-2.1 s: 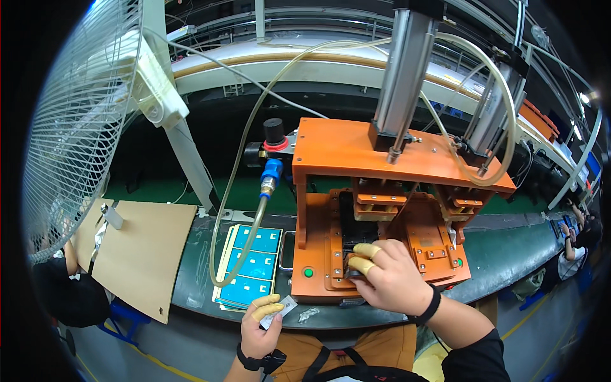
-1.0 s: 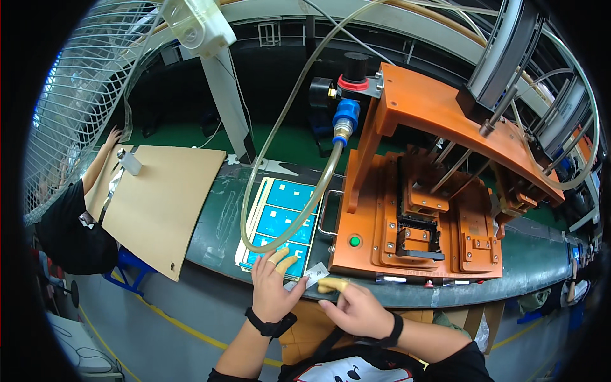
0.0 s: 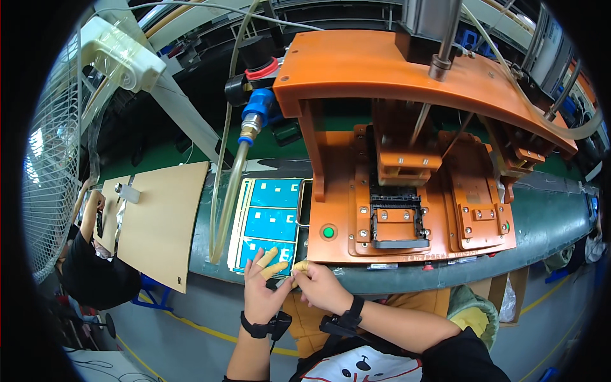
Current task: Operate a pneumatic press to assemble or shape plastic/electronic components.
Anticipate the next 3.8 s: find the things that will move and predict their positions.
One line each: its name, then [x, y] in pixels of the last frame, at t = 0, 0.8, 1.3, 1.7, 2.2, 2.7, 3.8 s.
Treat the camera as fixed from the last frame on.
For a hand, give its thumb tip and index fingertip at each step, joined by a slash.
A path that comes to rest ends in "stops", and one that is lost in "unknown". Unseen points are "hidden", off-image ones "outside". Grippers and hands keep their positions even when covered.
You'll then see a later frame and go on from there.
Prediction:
black plastic housing: [395, 202] [395, 202] [395, 202] [466, 255] [517, 184] hidden hidden
blue adhesive film: [266, 257] [232, 239] [239, 292] [376, 238] [364, 182] [356, 177] [382, 191]
small white label strip: [297, 274] [286, 284] [294, 279] stops
left hand: [291, 281]/[286, 266] [204, 235]/[207, 234] [211, 287]/[207, 262] [340, 206]/[346, 180] [345, 161]/[349, 139] [324, 157]/[328, 133] [309, 243]/[296, 220]
right hand: [293, 273]/[290, 279] [289, 274]/[288, 275] [401, 264]/[413, 240] [518, 267]/[516, 257] [532, 213]/[528, 206] [498, 171]/[494, 173] [528, 160]/[529, 148]

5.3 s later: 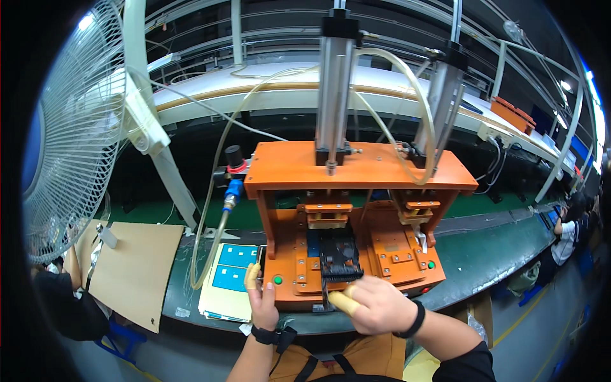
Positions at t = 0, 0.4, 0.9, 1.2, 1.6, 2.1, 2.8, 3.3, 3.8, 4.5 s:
black plastic housing: [340, 263] [319, 242] [322, 249] [322, 249] [322, 249] [322, 249] [326, 251] [432, 279] [436, 217] hidden
blue adhesive film: [232, 278] [232, 278] [232, 278] [232, 278] [234, 275] [190, 259] [273, 324] [314, 270] [305, 241] [314, 239]
left hand: [269, 285]/[258, 266] [275, 287]/[264, 268] [262, 302]/[252, 285] [257, 298]/[249, 283] [255, 294]/[250, 286] [166, 250]/[168, 254] [242, 311]/[245, 292] [294, 243]/[293, 227] [291, 224]/[290, 211] [300, 223]/[300, 211]
right hand: [351, 311]/[335, 299] [320, 287]/[321, 257] [289, 342]/[278, 316] [272, 337]/[265, 310] [268, 335]/[264, 303] [251, 339]/[244, 314] [334, 292]/[331, 275] [490, 267]/[489, 259] [448, 228]/[443, 228] [436, 227]/[433, 228]

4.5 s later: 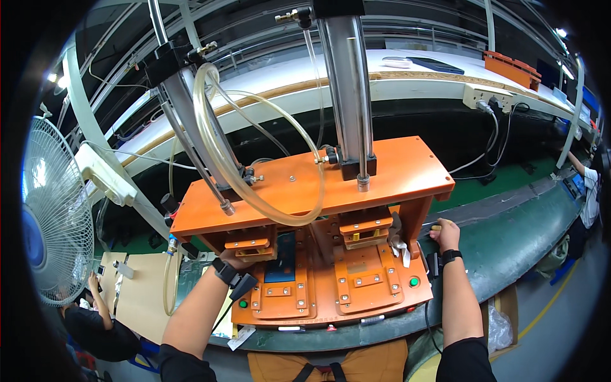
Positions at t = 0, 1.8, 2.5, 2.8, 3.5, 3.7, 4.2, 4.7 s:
black plastic housing: hidden hidden [479, 217] [456, 295] [270, 269] [266, 272] stops
left hand: [269, 243]/[272, 229] [264, 322]/[234, 305] [235, 307]/[235, 296] [241, 309]/[237, 294] [251, 308]/[246, 293] [251, 308]/[246, 293] [243, 325]/[231, 308] [222, 321]/[220, 317]
right hand: [441, 219]/[438, 220] [440, 194]/[439, 197] [497, 214]/[491, 211] [499, 329]/[497, 311] [284, 312]/[278, 298] [276, 316]/[272, 292] [256, 357]/[244, 337] [248, 358]/[242, 333]

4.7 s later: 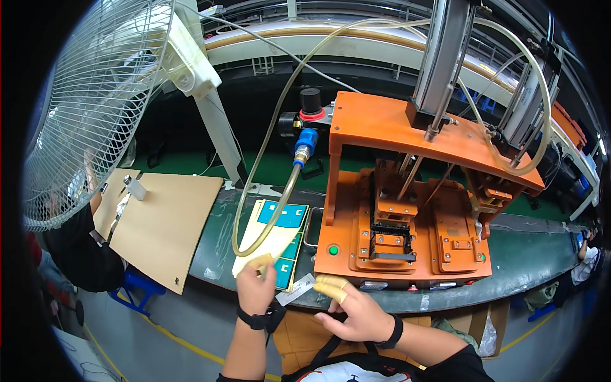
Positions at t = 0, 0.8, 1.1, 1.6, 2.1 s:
blue adhesive film: [283, 215] [300, 290] [333, 305] [363, 308] [360, 307]
pale yellow backing sheet: [268, 236] [321, 318] [409, 313] hidden hidden
left hand: [273, 269]/[269, 263] [312, 314]/[308, 304] [300, 303]/[302, 296] [339, 304]/[340, 296] [341, 307]/[342, 299]
right hand: [319, 318]/[317, 286] [327, 320]/[318, 311] [433, 312]/[430, 309] [458, 355]/[463, 353] [410, 303]/[415, 281]

